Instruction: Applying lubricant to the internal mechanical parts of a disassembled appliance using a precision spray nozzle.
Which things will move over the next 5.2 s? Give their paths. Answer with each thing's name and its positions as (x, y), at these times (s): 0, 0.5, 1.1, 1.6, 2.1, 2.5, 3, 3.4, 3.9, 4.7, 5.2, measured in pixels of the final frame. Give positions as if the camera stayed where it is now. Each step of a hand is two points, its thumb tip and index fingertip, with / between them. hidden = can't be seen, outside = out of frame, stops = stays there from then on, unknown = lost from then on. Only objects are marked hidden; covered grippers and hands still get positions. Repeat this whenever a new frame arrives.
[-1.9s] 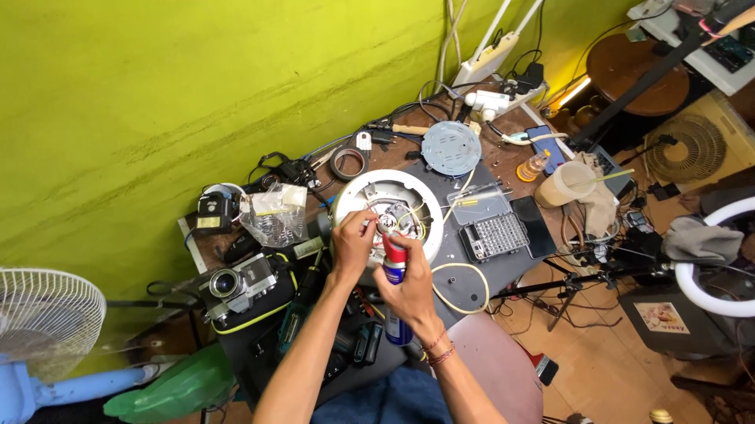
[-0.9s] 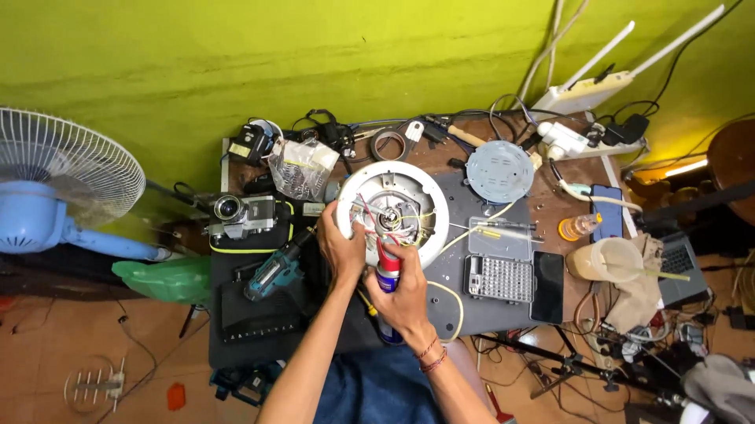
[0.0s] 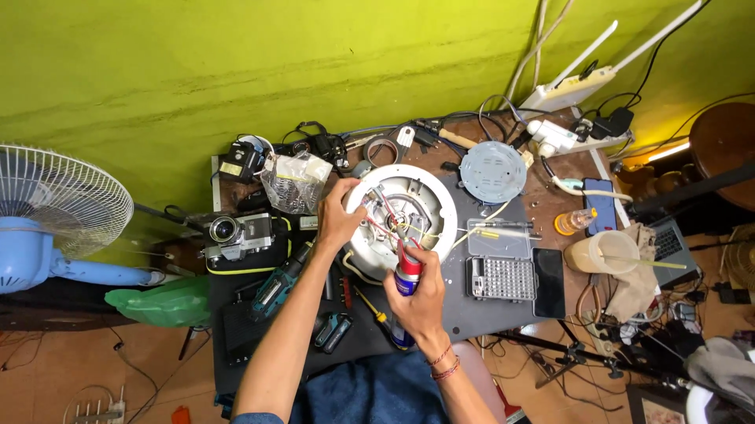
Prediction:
blue spray can with red cap and straw: (406, 285) (390, 294) (381, 297) (380, 308) (386, 312) (383, 307) (380, 304) (377, 306) (373, 310) (358, 318) (354, 318)
left hand: (362, 208)/(361, 184) (375, 218)/(377, 207) (375, 220)/(374, 221) (367, 226)/(369, 230) (372, 236)/(372, 240) (368, 236)/(368, 238) (365, 240)/(366, 238) (363, 242)/(364, 240) stops
right hand: (392, 273)/(410, 251) (376, 282)/(392, 261) (368, 286)/(382, 268) (365, 297)/(377, 280) (370, 302)/(387, 280) (369, 299)/(383, 277) (368, 297)/(379, 275) (365, 299)/(377, 277) (358, 301)/(372, 279) (345, 307)/(362, 286) (342, 306)/(360, 286)

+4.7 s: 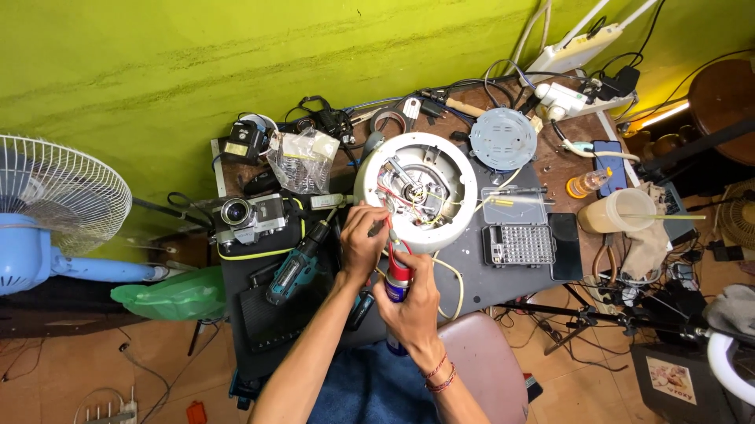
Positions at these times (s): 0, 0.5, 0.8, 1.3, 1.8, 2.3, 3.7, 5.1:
blue spray can with red cap and straw: (398, 290) (393, 290) (390, 288) (387, 287) (388, 282) (395, 259) (396, 271) (427, 288)
left hand: (389, 220)/(387, 217) (390, 218)/(388, 215) (391, 213)/(391, 213) (389, 211)/(389, 212) (387, 205)/(388, 205) (395, 188)/(396, 188) (396, 194)/(394, 195) (379, 201)/(386, 197)
right hand: (382, 280)/(399, 257) (378, 279)/(397, 257) (377, 277)/(394, 255) (373, 273)/(391, 253) (373, 268)/(392, 249) (381, 248)/(401, 229) (384, 259)/(401, 243) (408, 277)/(436, 267)

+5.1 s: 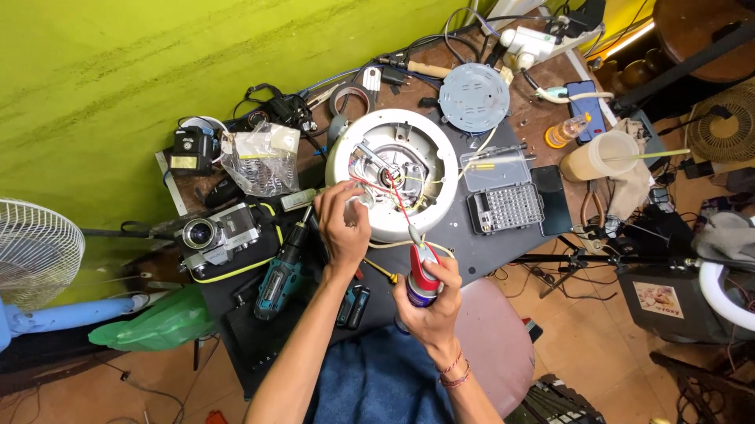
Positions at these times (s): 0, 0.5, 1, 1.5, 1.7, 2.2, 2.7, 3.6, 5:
blue spray can with red cap and straw: (422, 286) (426, 280) (443, 251) (422, 145) (413, 131) (413, 84) (417, 81) (476, 155) (479, 223)
left hand: (355, 199)/(361, 194) (377, 193)/(380, 187) (380, 183)/(386, 168) (425, 177)/(401, 120) (418, 152)/(390, 104) (417, 117)/(390, 66) (418, 109)/(394, 66) (356, 170)/(354, 132) (356, 184)/(375, 167)
right hand: (400, 277)/(428, 264) (402, 274)/(427, 254) (416, 246)/(438, 223) (407, 154)/(425, 99) (391, 136)/(409, 84) (403, 97)/(416, 46) (404, 96)/(420, 45) (452, 158)/(491, 117) (454, 235)/(488, 197)

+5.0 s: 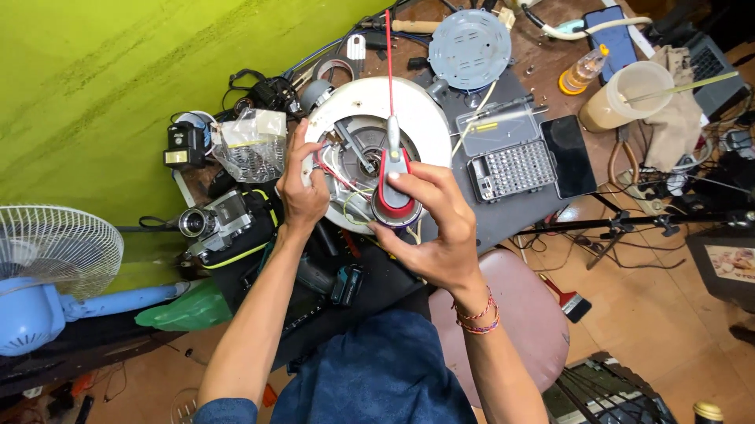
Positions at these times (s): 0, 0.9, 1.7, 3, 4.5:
blue spray can with red cap and straw: (396, 205) (432, 197) (400, 169) (391, 192) (420, 230)
round white rice cooker body with exposed wiring: (377, 155) (380, 152) (362, 136) (364, 138) (372, 150)
left hand: (308, 171)/(321, 150) (317, 165)/(335, 158) (308, 156)/(307, 125) (318, 152)/(311, 132) (364, 161)/(363, 164)
right hand: (375, 220)/(397, 175) (404, 212)/(440, 168) (387, 184)/(421, 131) (380, 205)/(409, 155) (405, 231)/(408, 198)

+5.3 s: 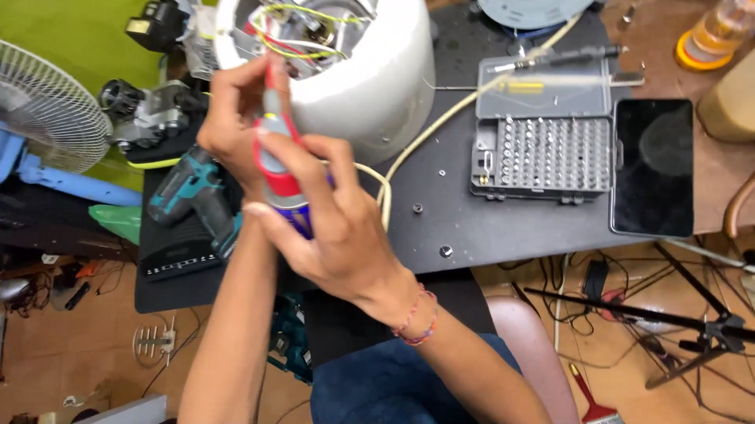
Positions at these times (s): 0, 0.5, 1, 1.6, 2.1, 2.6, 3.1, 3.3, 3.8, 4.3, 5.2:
blue spray can with red cap and straw: (293, 203) (289, 195) (259, 187) (173, 153) (101, 58) (82, 47) (93, 46) (106, 61) (82, 28) (98, 33) (79, 37)
left hand: (274, 61)/(271, 65) (277, 64)/(267, 66) (249, 50)/(239, 50) (151, 31)/(154, 19) outside outside outside outside outside outside outside
right hand: (254, 210)/(270, 143) (247, 213)/(263, 149) (222, 199)/(230, 127) (167, 146)/(176, 83) (102, 43)/outside (84, 28)/outside (100, 30)/outside (119, 54)/(143, 0) (89, 42)/(103, 2) (114, 53)/(110, 7) (96, 57)/(87, 11)

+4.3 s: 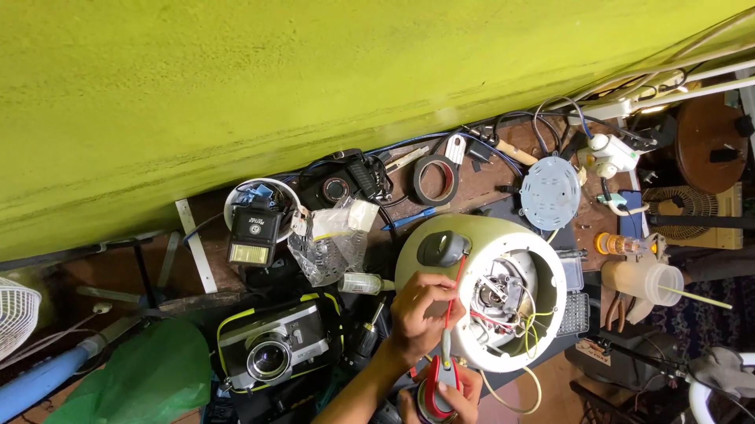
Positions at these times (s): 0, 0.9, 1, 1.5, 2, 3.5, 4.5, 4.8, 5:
blue spray can with red cap and straw: (434, 400) (432, 415) (431, 416) outside outside outside outside outside outside
round white rice cooker body with exposed wiring: (484, 292) (484, 292) (484, 292) (489, 295) (487, 286) (505, 287) (502, 272) (535, 307) (532, 308)
left hand: (447, 297)/(451, 297) (446, 303)/(441, 303) (440, 305)/(438, 306) (461, 293)/(417, 243) (452, 255)/(415, 229) (517, 361)/(517, 346) (554, 331)/(541, 323) (504, 340)/(520, 325) (466, 344)/(450, 300)
right hand: (402, 387)/(447, 379) (398, 402)/(435, 392) (396, 405)/(433, 394) (419, 412)/(456, 403) outside outside outside outside outside

